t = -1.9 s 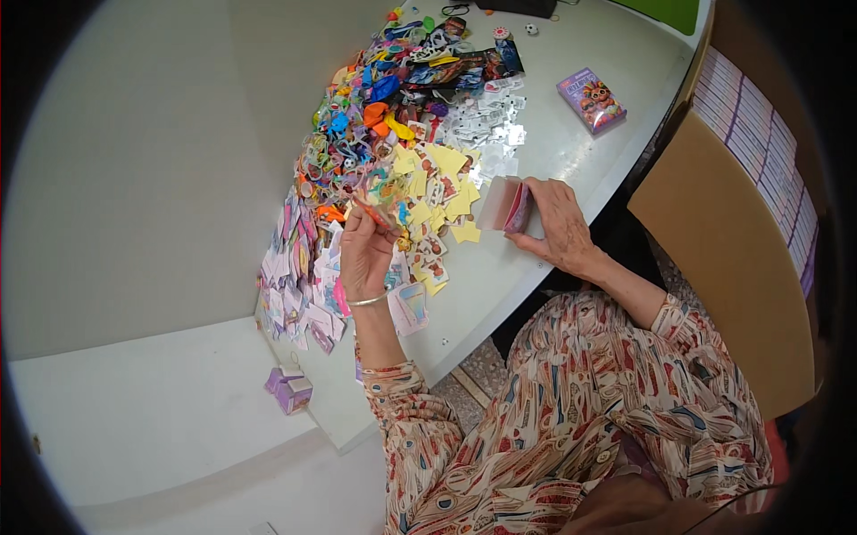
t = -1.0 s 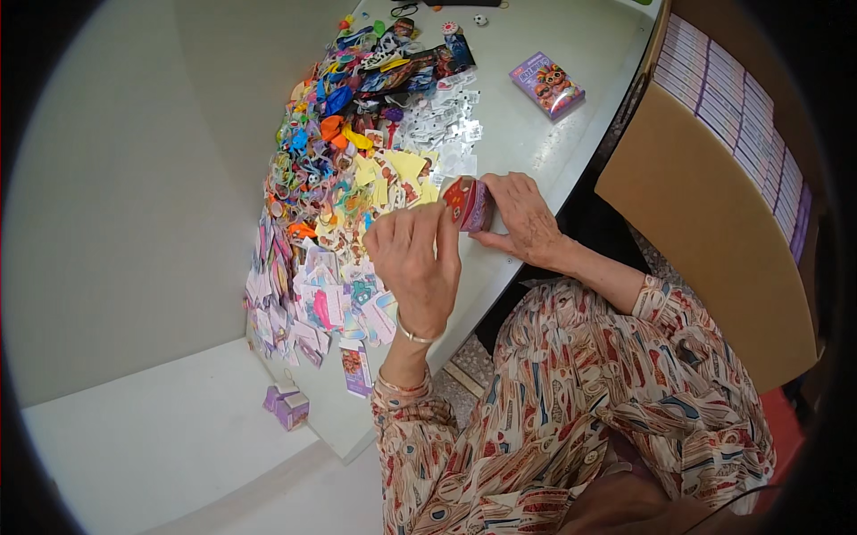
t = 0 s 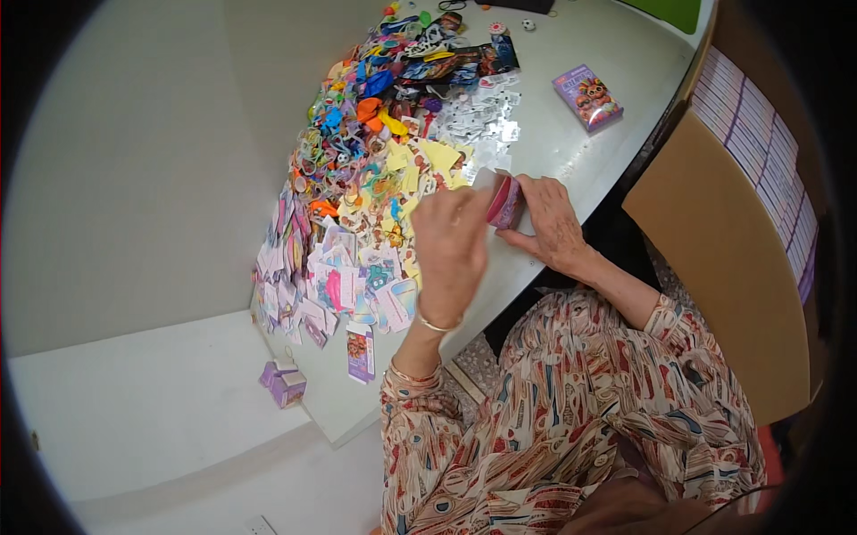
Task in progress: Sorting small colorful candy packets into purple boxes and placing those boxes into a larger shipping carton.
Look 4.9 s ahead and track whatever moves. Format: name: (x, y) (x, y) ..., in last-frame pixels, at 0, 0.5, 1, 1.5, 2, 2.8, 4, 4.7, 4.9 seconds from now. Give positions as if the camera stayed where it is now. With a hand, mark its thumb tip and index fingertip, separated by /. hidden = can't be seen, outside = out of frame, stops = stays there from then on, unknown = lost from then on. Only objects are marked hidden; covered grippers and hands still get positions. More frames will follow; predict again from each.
purple cartoon box: (506, 202) (501, 201) (501, 202) (503, 204) (505, 204) (510, 211) (515, 213) (518, 216) (520, 220)
pale green elastic loops: hidden hidden (399, 164) (482, 205) (500, 201) (513, 214) hidden hidden hidden
teal plastic crescent: hidden (372, 169) (440, 142) (541, 112) stops
left hand: (473, 212)/(476, 189) (382, 184)/(379, 179) (372, 176)/(382, 164) (478, 198)/(479, 186) (490, 214)/(494, 198) (486, 221)/(477, 208) (508, 230)/(511, 203) (501, 210)/(501, 186) (507, 210)/(503, 185)
right hand: (510, 231)/(519, 175) (508, 233)/(518, 176) (507, 233)/(518, 177) (507, 234)/(517, 177) (506, 232)/(517, 176) (527, 190)/(528, 196) (530, 226)/(518, 189) (525, 238)/(522, 180) (527, 244)/(525, 183)

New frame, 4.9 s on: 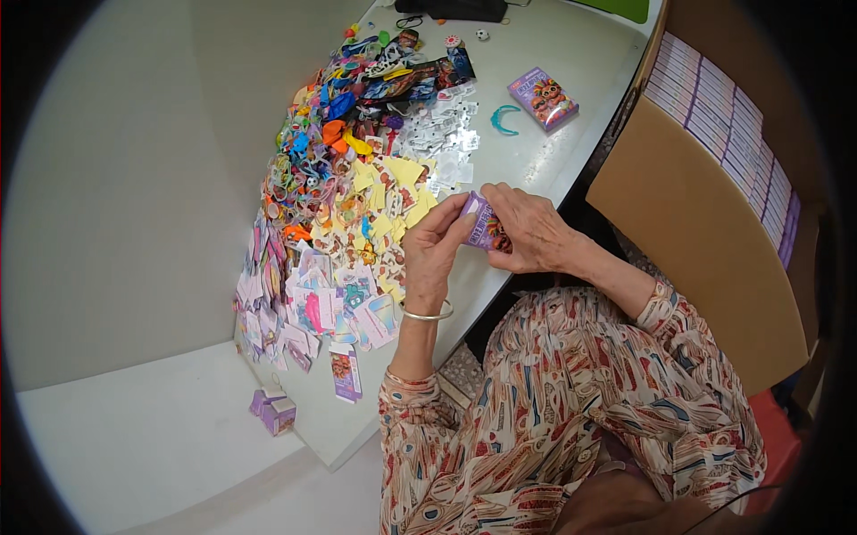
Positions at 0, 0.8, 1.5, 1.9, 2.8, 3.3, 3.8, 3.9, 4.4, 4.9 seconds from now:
left hand: (471, 216)/(466, 192) (475, 240)/(471, 207) (468, 236)/(468, 219) (465, 240)/(468, 227) (463, 237)/(468, 225) (469, 245)/(471, 232) (465, 248)/(472, 241) (467, 248)/(471, 240) (465, 239)/(462, 225) (461, 242)/(459, 220)
right hand: (495, 248)/(487, 189) (492, 259)/(483, 187) (497, 249)/(494, 182) (496, 255)/(490, 190) (497, 257)/(493, 187) (500, 261)/(490, 192) (503, 261)/(488, 203) (503, 260)/(488, 203) (490, 245)/(498, 177) (500, 205)/(497, 214)

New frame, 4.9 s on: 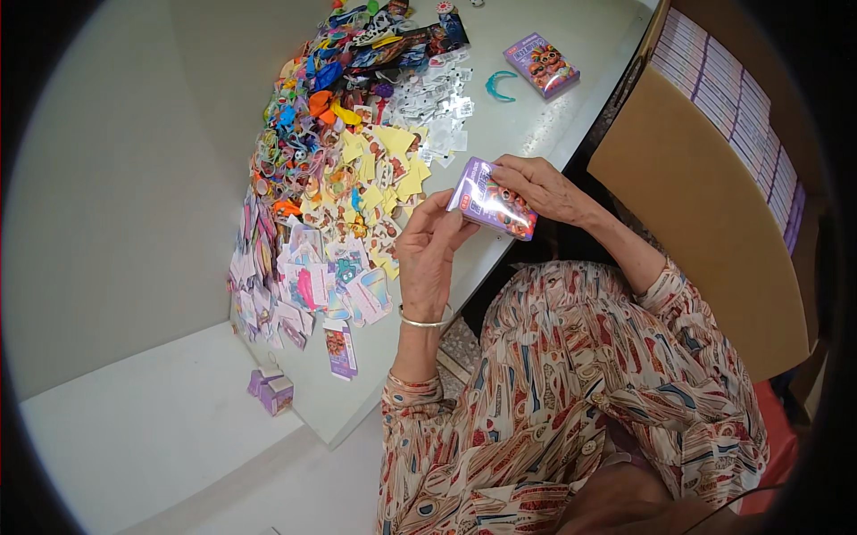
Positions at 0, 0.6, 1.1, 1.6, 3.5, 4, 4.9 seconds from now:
purple cartoon box: (494, 199) (500, 202) (497, 209) (501, 212) (494, 226) (499, 217) (502, 221)
left hand: (454, 213)/(451, 191) (451, 217)/(460, 199) (449, 223)/(458, 206) (464, 226)/(464, 208) (471, 249)/(464, 253) (457, 233)/(460, 224) (463, 235)/(467, 228)
right hand: (495, 174)/(492, 184) (506, 178)/(494, 169) (508, 193)/(496, 176) (504, 191)/(501, 184) (486, 210)/(499, 198) (496, 192)/(493, 189) (496, 198)/(496, 193)

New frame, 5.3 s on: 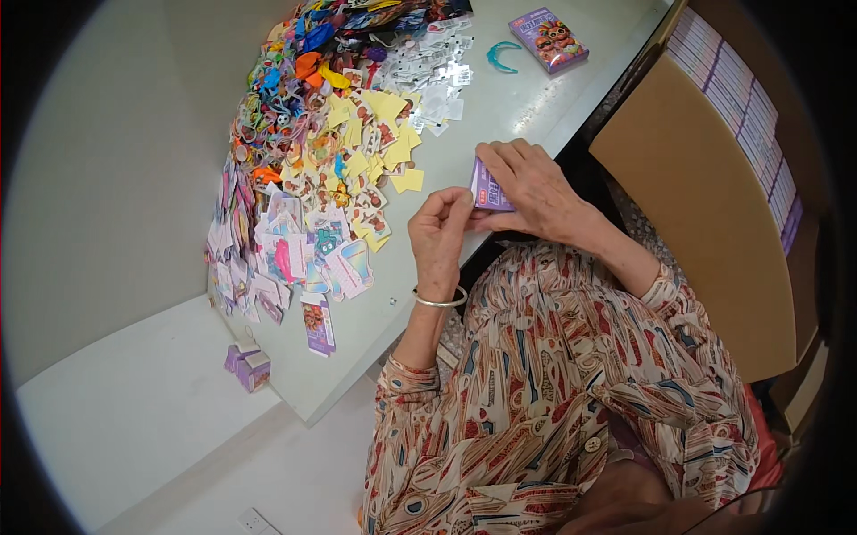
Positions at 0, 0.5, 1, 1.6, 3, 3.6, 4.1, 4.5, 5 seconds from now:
purple cartoon box: (493, 187) (492, 183) (491, 186) (496, 189) (492, 171) (485, 170) (487, 164) (531, 14) (527, 36)
left hand: (461, 195)/(466, 191) (474, 212)/(470, 196) (475, 212)/(471, 196) (479, 213)/(474, 205) (474, 182)/(470, 168) (460, 181)/(447, 161) (481, 178)/(468, 151) (461, 210)/(446, 188) (336, 314)/(303, 308)
right hand: (486, 221)/(488, 146) (491, 215)/(486, 148) (489, 212)/(483, 156) (507, 218)/(492, 152) (496, 197)/(494, 137) (488, 193)/(491, 135) (489, 187)/(490, 133) (522, 40)/outside (505, 77)/(522, 22)

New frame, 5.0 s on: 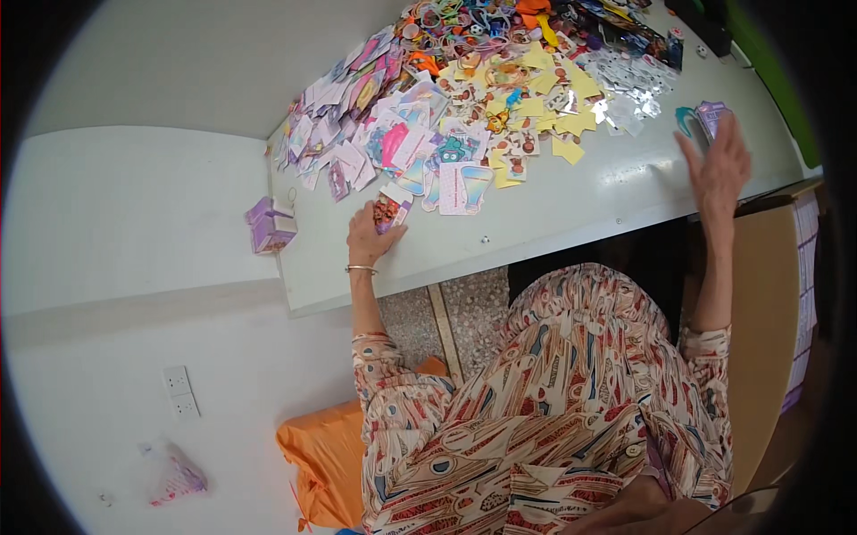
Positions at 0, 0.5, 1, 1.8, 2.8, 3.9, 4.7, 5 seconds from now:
purple cartoon box: (391, 210) (383, 223) (556, 166) (600, 183) (613, 220) (625, 223) (617, 230) (616, 231)
left hand: (400, 223)/(371, 198) (369, 223)/(364, 229) (534, 178)/(524, 183) (573, 190)/(564, 156) (592, 230)/(591, 162) (601, 212)/(605, 171) (584, 191)/(589, 180) (583, 188)/(591, 182)
right hand: (682, 135)/(718, 111) (587, 198)/(609, 149) (536, 204)/(582, 144) (587, 209)/(591, 176) (602, 246)/(608, 219) (605, 235)/(601, 208) (602, 245)/(603, 222) (603, 250)/(601, 224)

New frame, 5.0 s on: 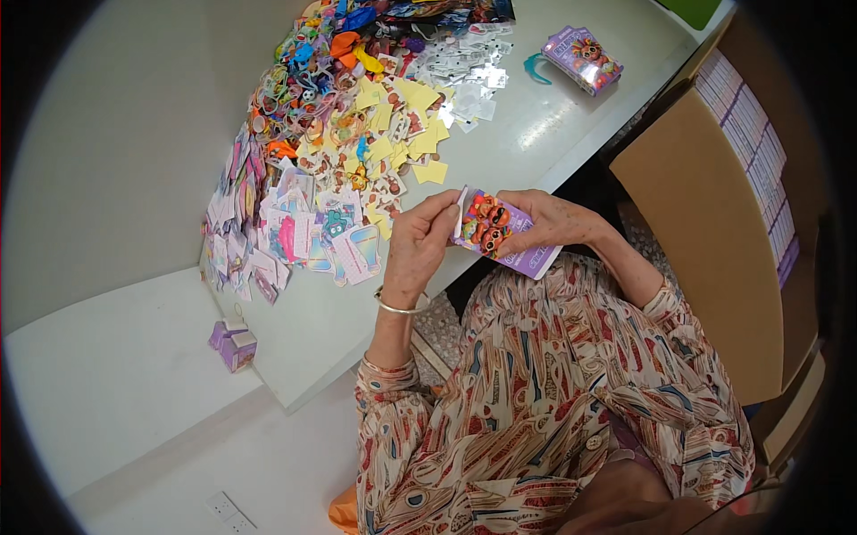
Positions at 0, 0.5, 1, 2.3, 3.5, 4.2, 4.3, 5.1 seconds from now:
purple cartoon box: (505, 231) (514, 233) (514, 237) (507, 168) (477, 167) (504, 161) (502, 171) (475, 205)
pastel holographic card: (363, 251) (363, 251) (363, 251) hidden (405, 200) (454, 217) (452, 220) (446, 228)
left hand: (455, 207)/(462, 194) (465, 216)/(468, 200) (464, 233)/(467, 202) (395, 242)/(364, 216) (380, 188)/(377, 185) (447, 245)/(433, 233) (442, 245)/(431, 232) (448, 246)/(441, 232)
right hand: (501, 255)/(493, 226) (508, 256)/(498, 230) (504, 259)/(498, 232) (516, 202)/(512, 132) (503, 203)/(496, 139) (545, 171)/(517, 123) (545, 160)/(510, 130) (510, 219)/(481, 179)

